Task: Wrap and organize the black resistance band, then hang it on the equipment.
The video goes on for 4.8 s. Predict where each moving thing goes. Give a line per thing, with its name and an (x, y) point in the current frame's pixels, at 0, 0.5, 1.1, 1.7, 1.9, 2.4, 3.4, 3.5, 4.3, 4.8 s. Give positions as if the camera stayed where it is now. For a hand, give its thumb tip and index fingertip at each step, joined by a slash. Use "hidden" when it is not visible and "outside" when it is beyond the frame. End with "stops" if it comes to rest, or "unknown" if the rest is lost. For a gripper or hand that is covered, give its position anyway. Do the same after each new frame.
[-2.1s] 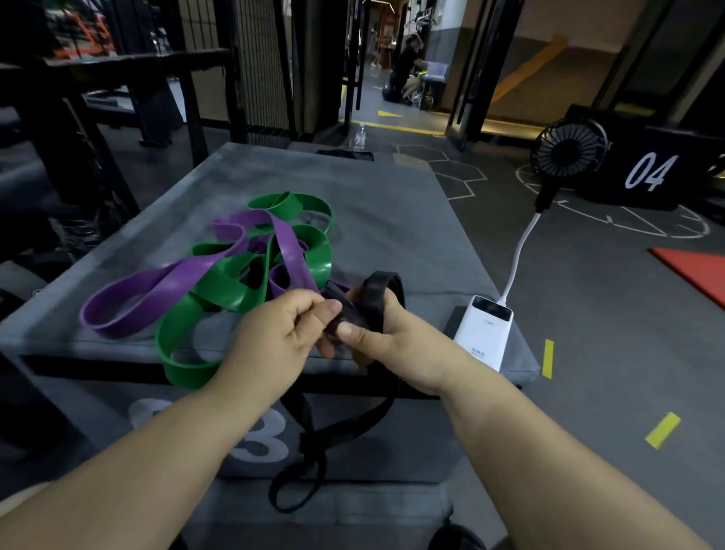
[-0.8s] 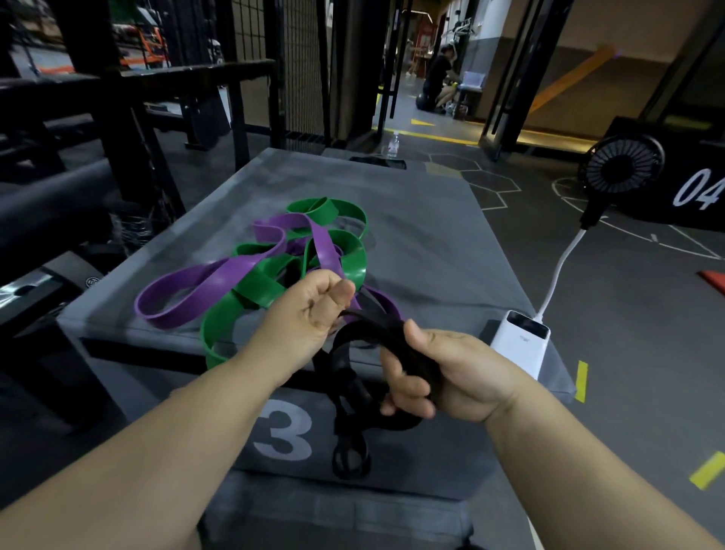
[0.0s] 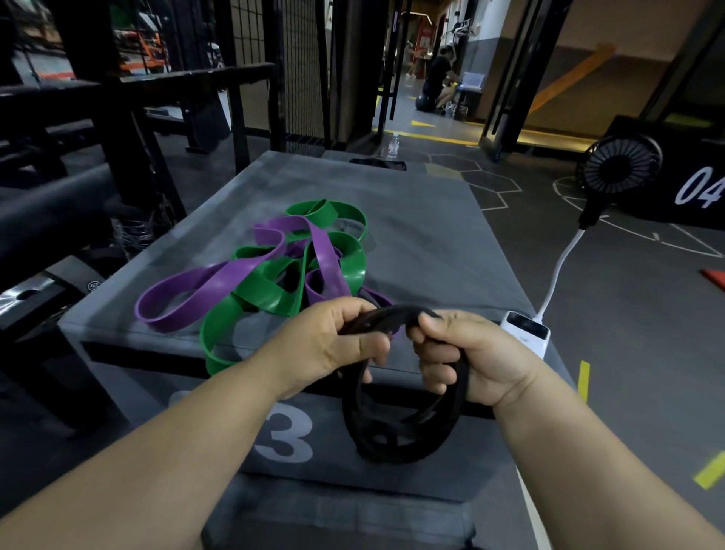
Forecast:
black resistance band: (399, 318) (410, 285) (459, 306) (470, 314) (469, 322) (480, 327) (526, 310) (531, 312) (541, 312) (543, 310)
left hand: (398, 350)/(390, 331) (394, 317)/(396, 312) (403, 377)/(416, 361) (380, 332)/(382, 332) (376, 350)/(373, 358) (361, 375)/(354, 371) (346, 346)/(346, 362) (347, 346)/(346, 358) (305, 332)/(308, 323) (306, 289)/(296, 282)
right hand: (429, 328)/(417, 340) (432, 301)/(395, 301) (529, 234)/(491, 236) (549, 242)/(514, 246) (543, 243)/(509, 252) (562, 247)/(525, 260) (652, 253)/(609, 250) (658, 254)/(614, 251) (662, 253)/(623, 258) (667, 264)/(618, 262)

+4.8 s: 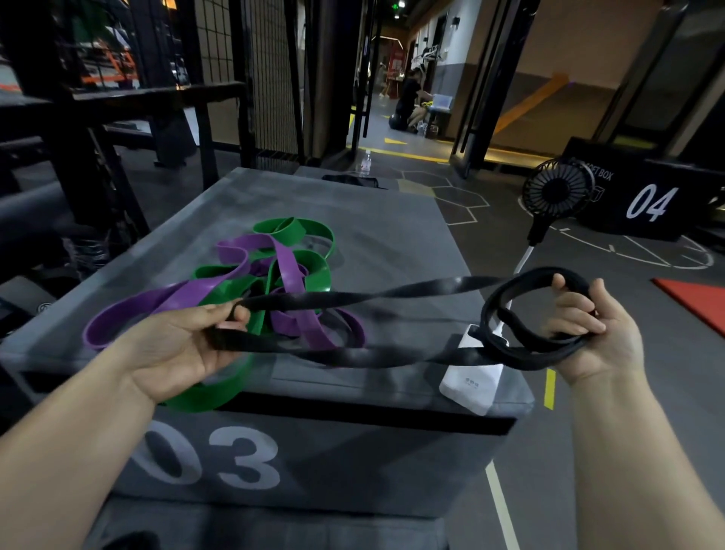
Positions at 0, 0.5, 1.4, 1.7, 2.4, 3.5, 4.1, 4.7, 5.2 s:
black resistance band: (489, 325) (490, 327) (492, 318) (498, 317) (497, 320) (410, 381) (334, 442) (320, 431) (342, 407)
left hand: (259, 311)/(252, 303) (259, 324)/(257, 326) (229, 289)/(248, 276) (245, 313)/(265, 300) (264, 323)/(266, 328) (294, 301)/(294, 312) (347, 341)/(345, 376) (334, 419)/(345, 391) (320, 395)/(342, 361)
right hand: (599, 279)/(560, 278) (601, 282)/(561, 280) (598, 289)/(560, 283) (607, 289)/(569, 281) (609, 277)/(575, 276) (465, 390)/(454, 369) (338, 473)/(335, 446) (306, 399)/(326, 351) (320, 386)/(336, 351)

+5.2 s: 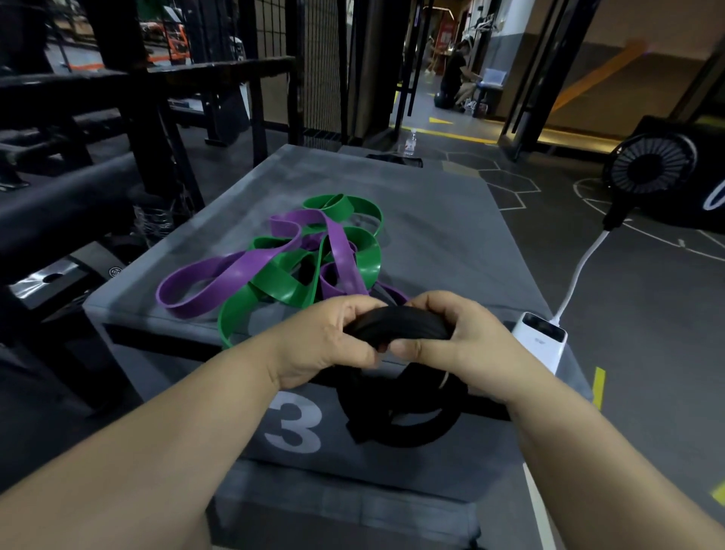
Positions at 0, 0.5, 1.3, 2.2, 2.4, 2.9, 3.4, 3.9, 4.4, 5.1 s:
black resistance band: (401, 380) (416, 374) (401, 367) (451, 325) (457, 319) (459, 335) (431, 367) (351, 384) (163, 336) hidden
left hand: (380, 366)/(399, 335) (392, 352)/(400, 322) (391, 311)/(382, 290) (417, 378)/(425, 343) (411, 361)/(410, 334) (405, 334)/(412, 326) (410, 375)/(404, 309) (344, 342)/(322, 282) (137, 212)/(120, 207) unknown
right hand: (383, 356)/(396, 324) (427, 330)/(431, 304) (419, 345)/(421, 339) (505, 266)/(478, 268) (514, 267)/(482, 260) (496, 304)/(473, 296) (440, 353)/(423, 335) (363, 341)/(365, 341) (137, 231)/(163, 244) unknown

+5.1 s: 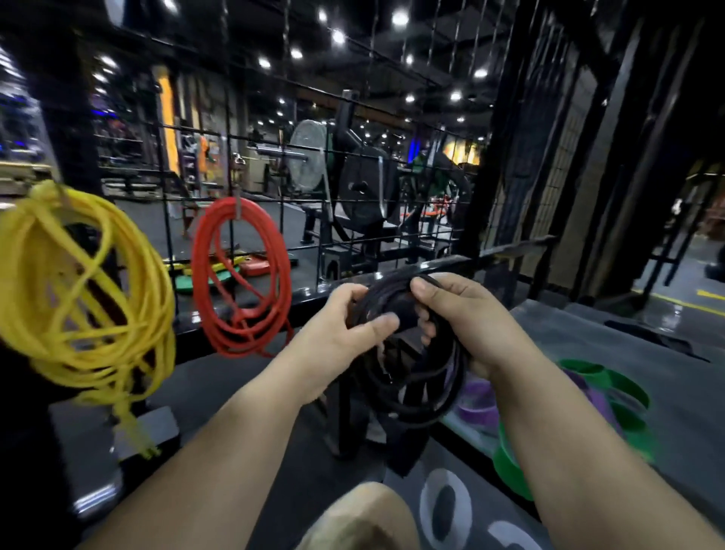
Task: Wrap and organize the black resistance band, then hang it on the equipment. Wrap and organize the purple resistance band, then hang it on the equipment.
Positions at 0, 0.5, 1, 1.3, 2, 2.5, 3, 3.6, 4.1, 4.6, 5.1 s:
black resistance band: (408, 354) (318, 275) (267, 237) (268, 241) (252, 254) (246, 260) (255, 258) hidden hidden hidden hidden
purple resistance band: (480, 401) (480, 401) (480, 401) (480, 401) (480, 401) (480, 401) (480, 401) (480, 401) (542, 410) (543, 412) (549, 417)
left hand: (399, 314)/(384, 298) (282, 204)/(276, 210) (202, 192)/(197, 171) (206, 196)/(196, 182) (225, 253)/(186, 228) (236, 288)/(196, 277) (267, 351)/(267, 372) (497, 376)/(490, 390) (544, 402)/(517, 382) (539, 399)/(509, 383) (551, 422)/(540, 423)
right hand: (409, 282)/(417, 301) (312, 193)/(321, 218) (236, 160)/(255, 194) (248, 173)/(255, 188) (259, 235)/(265, 228) (278, 269)/(291, 261) (300, 308)/(304, 299) (522, 392)/(512, 400) (605, 440)/(631, 436) (581, 449)/(630, 437) (642, 458)/(684, 469)

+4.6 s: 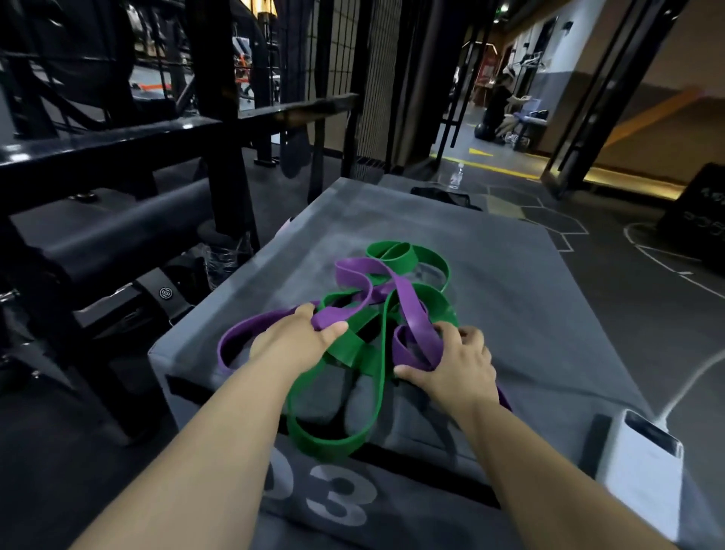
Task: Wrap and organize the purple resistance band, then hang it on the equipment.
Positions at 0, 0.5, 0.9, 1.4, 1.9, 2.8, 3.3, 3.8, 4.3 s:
purple resistance band: (365, 301) (368, 303) (380, 321) (362, 311) (337, 311) (351, 306) (331, 308) (324, 313) (344, 295)
green resistance band: (365, 346) (365, 346) (365, 346) (405, 332) (380, 320) (434, 280) (394, 291) (401, 307) (445, 304)
left hand: (341, 318)/(309, 303) (356, 348)/(344, 354) (396, 328)/(386, 357) (366, 339)/(358, 336) (327, 319)/(326, 323) (332, 323)/(314, 330) (308, 325)/(287, 335) (313, 329)/(282, 331) (320, 325)/(291, 323)
right hand: (392, 364)/(437, 326) (449, 350)/(483, 348) (377, 379)/(390, 377) (378, 351)/(400, 333) (349, 340)/(380, 342) (448, 251)/(479, 254) (414, 282)/(448, 254) (413, 346)/(428, 323) (495, 302)/(519, 280)

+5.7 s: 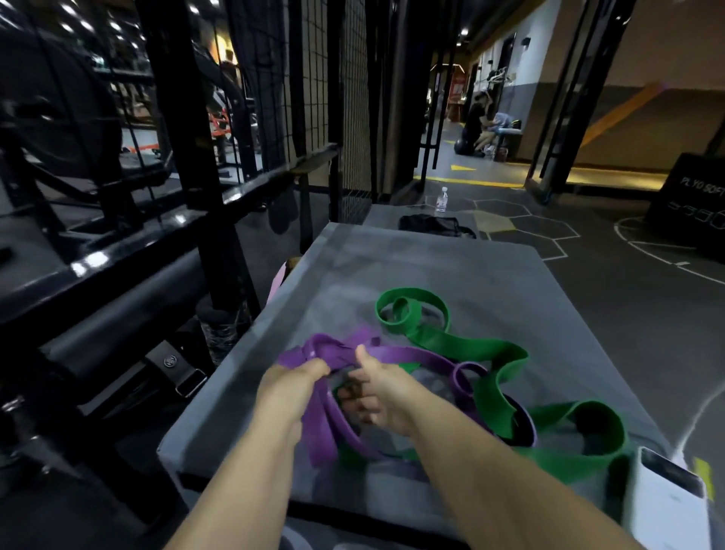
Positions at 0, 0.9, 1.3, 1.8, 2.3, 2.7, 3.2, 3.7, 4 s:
purple resistance band: (334, 363) (457, 154) (426, 198) (459, 271) (397, 283) (358, 306) (355, 334) (372, 339) (391, 329)
green resistance band: (487, 369) (487, 369) (487, 369) (487, 369) (487, 369) (458, 376) (465, 385) (472, 388) (444, 375)
left hand: (334, 364)/(330, 366) (520, 32)/(487, 40) (469, 112)/(458, 111) (504, 239)/(484, 239) (421, 204)/(428, 217) (382, 238)/(384, 254) (388, 275)/(384, 280) (391, 260)/(379, 277) (418, 281)/(409, 288)
right hand: (357, 345)/(339, 381) (448, 272)/(460, 270) (455, 278)/(457, 295) (490, 139)/(479, 142) (462, 272)/(462, 286) (435, 472)/(442, 409) (460, 422)/(445, 400) (435, 396)/(415, 391) (426, 347)/(413, 340)

